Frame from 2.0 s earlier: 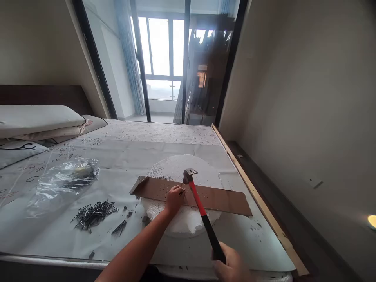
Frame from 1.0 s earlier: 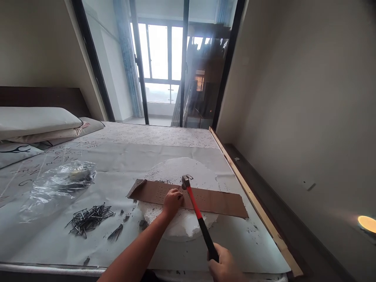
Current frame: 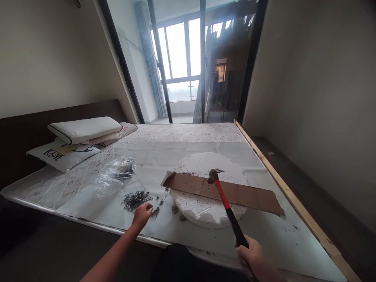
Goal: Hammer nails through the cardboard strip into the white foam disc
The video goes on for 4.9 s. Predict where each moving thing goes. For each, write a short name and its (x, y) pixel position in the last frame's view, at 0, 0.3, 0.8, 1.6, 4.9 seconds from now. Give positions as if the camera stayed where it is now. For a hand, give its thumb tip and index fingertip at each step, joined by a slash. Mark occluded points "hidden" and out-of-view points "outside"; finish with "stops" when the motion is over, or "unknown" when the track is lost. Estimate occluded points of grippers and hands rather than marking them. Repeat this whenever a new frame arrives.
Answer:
claw hammer with red and black handle: (227, 206) (233, 206) (235, 202) (236, 199) hidden
right hand: (236, 247)/(237, 248) (238, 243)/(239, 241) (242, 240)/(241, 238) (245, 238)/(243, 234) unknown

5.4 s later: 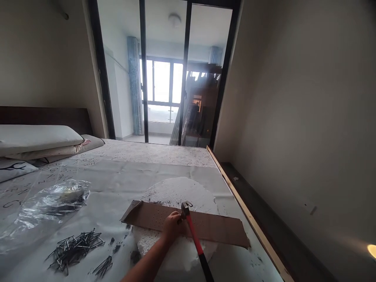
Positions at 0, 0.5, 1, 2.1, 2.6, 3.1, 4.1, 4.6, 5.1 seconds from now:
claw hammer with red and black handle: hidden hidden (204, 257) (209, 253) (223, 245) (221, 247) (210, 256) (214, 246) (208, 252)
small dark nail: hidden hidden hidden (126, 239) (185, 217) (189, 217) (187, 222) (188, 219) hidden
left hand: (182, 221)/(185, 224) (173, 209)/(174, 210) (135, 219)/(137, 221) (126, 244)/(129, 244) (187, 218)/(186, 223) (190, 218)/(191, 222) (189, 221)/(190, 227) (189, 221)/(190, 226) (183, 222)/(187, 215)

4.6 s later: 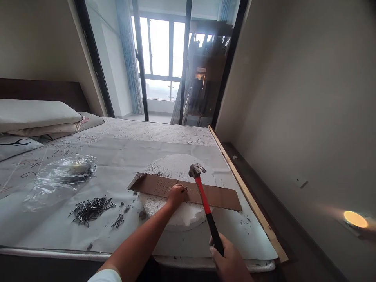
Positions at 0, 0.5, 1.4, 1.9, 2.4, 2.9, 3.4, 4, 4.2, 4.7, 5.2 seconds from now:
claw hammer with red and black handle: (207, 210) (202, 214) (209, 213) (216, 217) (221, 217) (220, 213) (216, 208) (209, 209) (207, 211) (204, 214) (206, 211)
small dark nail: hidden hidden hidden hidden (126, 212) (183, 186) (187, 188) stops
left hand: (186, 192)/(187, 196) (181, 192)/(184, 187) (130, 219)/(133, 218) (111, 230)/(113, 231) (128, 219)/(128, 216) (185, 189)/(183, 192) (190, 189)/(190, 191) (189, 190)/(190, 192) stops
right hand: (211, 250)/(210, 252) (210, 251)/(207, 250) (209, 247)/(209, 247) (216, 246)/(215, 241) (219, 241)/(218, 237) (220, 241)/(218, 236) (218, 244)/(218, 239) (216, 250)/(213, 245) (215, 252)/(212, 248) (214, 258)/(210, 253) (216, 257)/(212, 253)

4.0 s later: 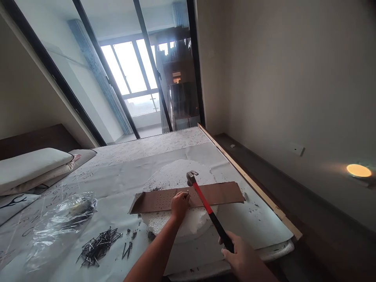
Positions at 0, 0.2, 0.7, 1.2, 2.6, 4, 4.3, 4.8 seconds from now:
claw hammer with red and black handle: (209, 210) (207, 212) (204, 217) (206, 213) (209, 223) (217, 210) (215, 207) (212, 210)
left hand: (189, 195)/(190, 197) (189, 195)/(190, 197) (188, 197)/(190, 199) (188, 197)/(190, 199) (122, 263)/(126, 257) (192, 193)/(193, 194) stops
right hand: (223, 251)/(220, 246) (223, 253)/(219, 250) (224, 260)/(218, 257) (224, 259)/(220, 256) (222, 263)/(221, 260) (227, 246)/(225, 242) (226, 245)/(224, 241) (225, 250)/(223, 246)

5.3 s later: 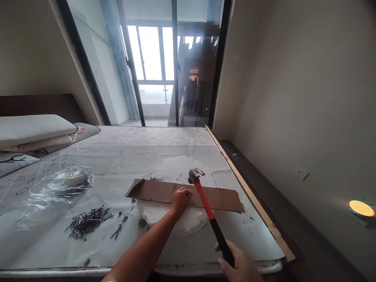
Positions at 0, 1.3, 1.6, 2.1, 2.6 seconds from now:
left hand: (190, 194)/(192, 198) (191, 194)/(191, 198) (190, 196)/(192, 200) (181, 191)/(183, 190) (115, 241)/(120, 237)
right hand: (219, 259)/(215, 254) (222, 262)/(218, 256) (221, 263)/(220, 259) (217, 261)/(215, 261) (215, 263)/(214, 262)

